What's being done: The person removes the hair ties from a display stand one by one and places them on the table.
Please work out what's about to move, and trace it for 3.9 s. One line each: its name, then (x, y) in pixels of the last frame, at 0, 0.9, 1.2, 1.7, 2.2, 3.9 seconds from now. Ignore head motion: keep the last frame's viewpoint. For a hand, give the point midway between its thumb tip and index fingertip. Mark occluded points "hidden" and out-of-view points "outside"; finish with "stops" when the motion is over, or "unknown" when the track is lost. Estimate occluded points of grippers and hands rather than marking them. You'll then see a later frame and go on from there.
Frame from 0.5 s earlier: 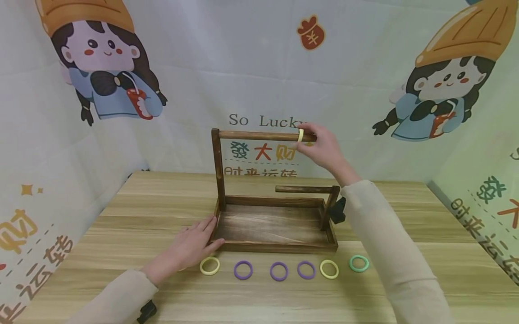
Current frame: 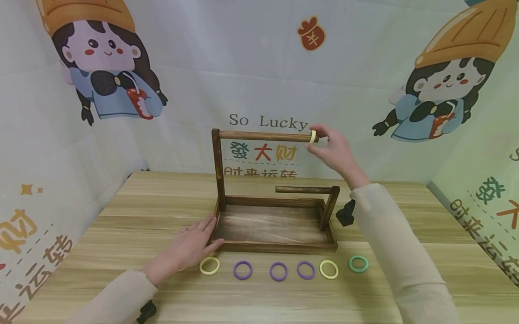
yellow hair tie: (313, 137) (348, 154) (358, 166) (372, 187) (390, 207) (415, 257)
right hand: (298, 139) (332, 152) (342, 162) (356, 182) (375, 201) (393, 241)

